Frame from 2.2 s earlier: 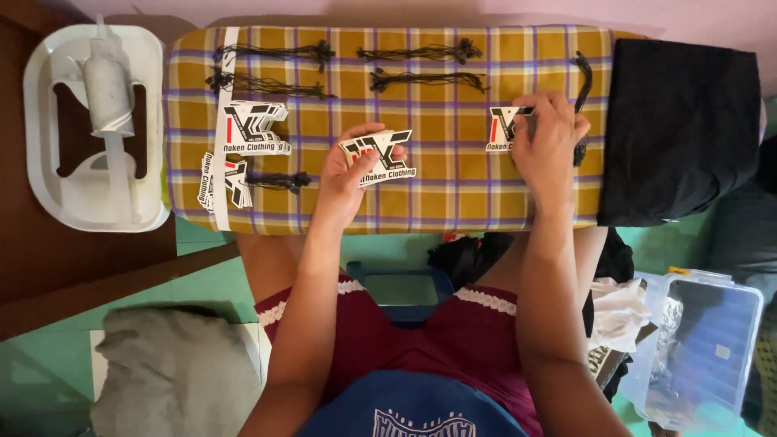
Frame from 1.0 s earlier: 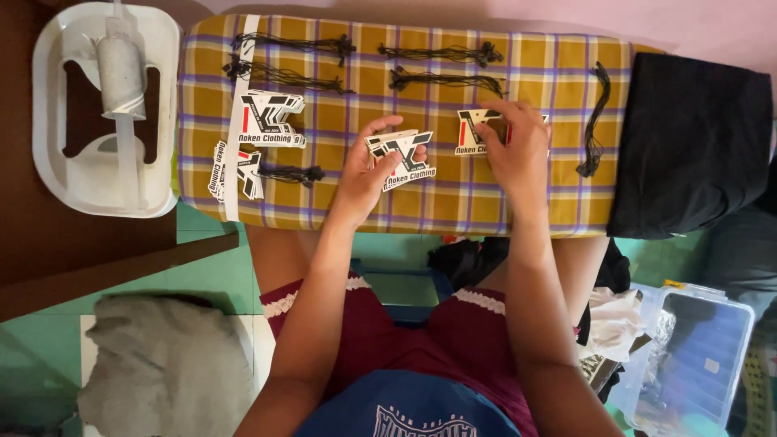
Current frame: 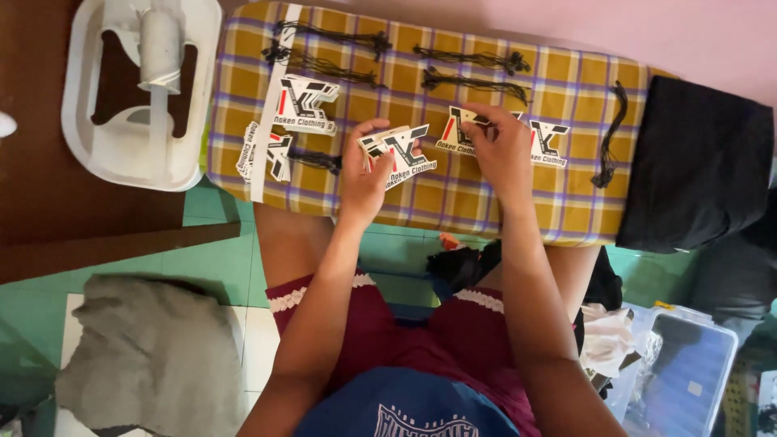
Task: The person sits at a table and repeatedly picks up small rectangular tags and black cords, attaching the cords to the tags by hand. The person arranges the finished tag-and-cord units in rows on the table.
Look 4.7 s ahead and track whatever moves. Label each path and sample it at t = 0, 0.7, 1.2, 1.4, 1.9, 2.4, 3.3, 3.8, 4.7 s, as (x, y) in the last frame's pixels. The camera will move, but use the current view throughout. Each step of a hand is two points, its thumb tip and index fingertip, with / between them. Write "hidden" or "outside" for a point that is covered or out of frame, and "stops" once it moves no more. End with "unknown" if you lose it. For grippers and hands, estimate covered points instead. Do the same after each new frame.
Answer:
stack of clothing tags: (398, 155) (394, 155) (397, 153) (398, 152) (401, 151) (400, 151) (370, 147) (392, 155) (360, 160)
white logo tag: (548, 143) (554, 144) (558, 144) (567, 141) stops
white logo tag: (505, 130) (505, 130) (505, 130) (505, 130) (526, 134) stops
left hand: (403, 161)/(396, 126) (390, 156)/(389, 119) (393, 154)/(390, 119) (392, 153)/(389, 119) (396, 153)/(393, 120) (396, 151)/(393, 120) (371, 139)/(357, 120) (405, 150)/(387, 128) (348, 159)/(341, 143)
right hand: (461, 126)/(465, 108) (494, 140)/(502, 128) (549, 156)/(553, 144) (549, 149)/(553, 139) (511, 150)/(518, 136) (458, 159)/(467, 144) (425, 142)/(434, 124) (409, 185)/(418, 137) (414, 164)/(425, 140)

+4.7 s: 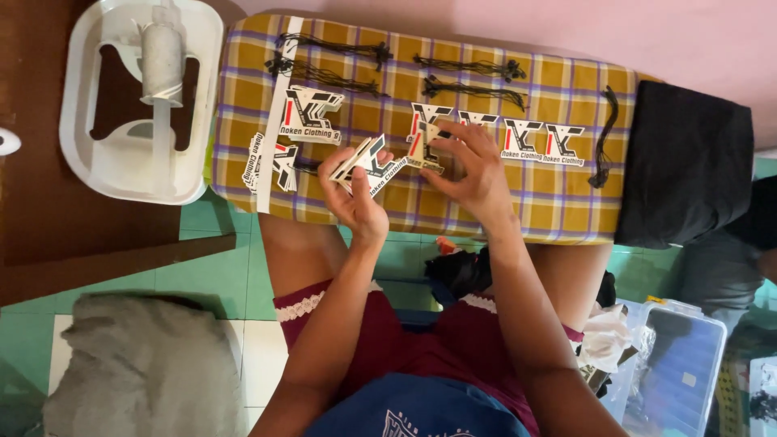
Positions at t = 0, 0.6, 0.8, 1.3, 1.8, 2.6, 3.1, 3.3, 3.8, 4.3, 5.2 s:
stack of clothing tags: (368, 168) (351, 160) (382, 161) (351, 155) (327, 156) (387, 168) (380, 169) (380, 170) (422, 185) (397, 175) (397, 177)
white logo tag: (425, 146) (382, 124) stops
white logo tag: hidden hidden hidden (420, 176) (386, 171) hidden hidden hidden (384, 170) stops
white logo tag: hidden hidden hidden hidden hidden hidden hidden hidden (439, 186) (477, 183) (475, 179)
left hand: (357, 167)/(348, 152) (345, 162)/(336, 147) (383, 154)/(371, 138) (342, 154)/(343, 135) (309, 164)/(306, 137) (387, 160)/(392, 147) (360, 157)/(377, 144) (363, 163)/(376, 144) (434, 177)/(427, 158) (384, 163)/(398, 155) (383, 172)/(395, 152)
right hand: (420, 170)/(430, 146) (393, 142)/(388, 118) (407, 172)/(412, 141) (411, 196)/(420, 173) (379, 189)/(383, 170) (432, 196)/(441, 169) (433, 187)/(435, 166) (431, 188)/(434, 167) (435, 207)/(443, 181) (475, 206)/(477, 180) (478, 201)/(478, 180)

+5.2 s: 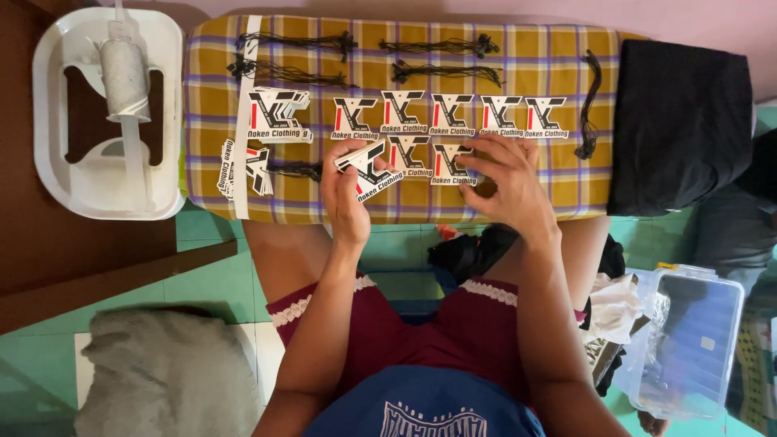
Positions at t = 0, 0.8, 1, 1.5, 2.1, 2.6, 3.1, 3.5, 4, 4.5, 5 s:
stack of clothing tags: (369, 170) (409, 186) (412, 186) (403, 184) (416, 175) (411, 184) (415, 185) (420, 184) (412, 187) (416, 179) (419, 189)
white logo tag: hidden (429, 187) (439, 187) (506, 162) stops
white logo tag: hidden hidden hidden hidden hidden (438, 182) (544, 161) (545, 166) stops
left hand: (354, 167)/(365, 145) (425, 176)/(413, 158) (434, 179)/(420, 161) (390, 177)/(408, 160) (413, 174)/(414, 149) (430, 180)/(422, 159) (419, 175)/(423, 162) (429, 180)/(426, 164) (431, 186)/(417, 165) (405, 179)/(411, 161) (402, 190)/(410, 176)
right hand: (460, 186)/(458, 164) (434, 197)/(437, 177) (432, 205)/(441, 176) (509, 183)/(506, 161) (504, 183)/(505, 160) (434, 202)/(438, 172) (538, 183)/(548, 157) (542, 189)/(544, 163) (428, 220)/(433, 168) (424, 201)/(430, 153) (414, 217)/(414, 157)

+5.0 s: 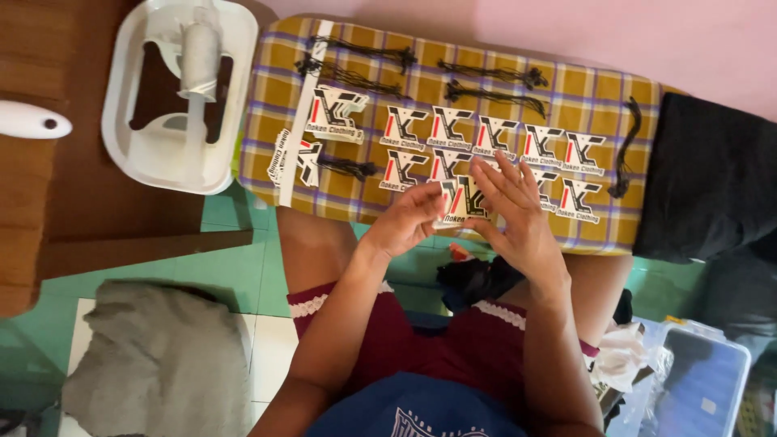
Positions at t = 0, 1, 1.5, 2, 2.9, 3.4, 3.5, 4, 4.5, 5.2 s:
stack of clothing tags: (463, 200) (337, 108) stops
small stack of clothing tags: (295, 160) (295, 160) (289, 156) (294, 155) (303, 165) (312, 164) (315, 163) (292, 156) (299, 163) (299, 163)
left hand: (443, 200)/(451, 188) (259, 150)/(265, 161) (291, 181)/(272, 179) (292, 181)/(283, 182) (275, 170)/(267, 173) (280, 174)/(276, 168) (279, 176)/(281, 169) (229, 182)/(241, 176) (305, 189)/(324, 188) (481, 246)/(487, 253)
right hand: (456, 226)/(468, 169) (331, 136)/(335, 100) (297, 177)/(304, 166) (306, 169)/(310, 158) (314, 173)/(315, 160) (323, 175)/(326, 163) (325, 176)/(328, 163) (300, 168)/(306, 154) (397, 208)/(401, 203) (613, 166)/(625, 165)

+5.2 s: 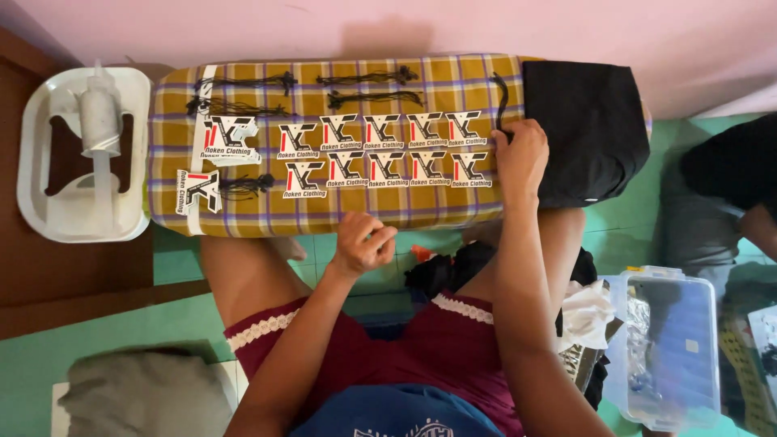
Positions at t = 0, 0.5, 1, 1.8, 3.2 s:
bundle of black cords: (500, 115) (495, 128) (404, 172) (359, 169) (336, 170)
left hand: (382, 231)/(390, 237) (400, 228)/(415, 221) (404, 164)/(432, 169) (344, 146)/(370, 136) (322, 143)/(345, 137)
right hand: (494, 135)/(503, 132) (503, 116)/(499, 123) (401, 176)/(396, 171) (376, 177)/(378, 171) (493, 146)/(492, 142)

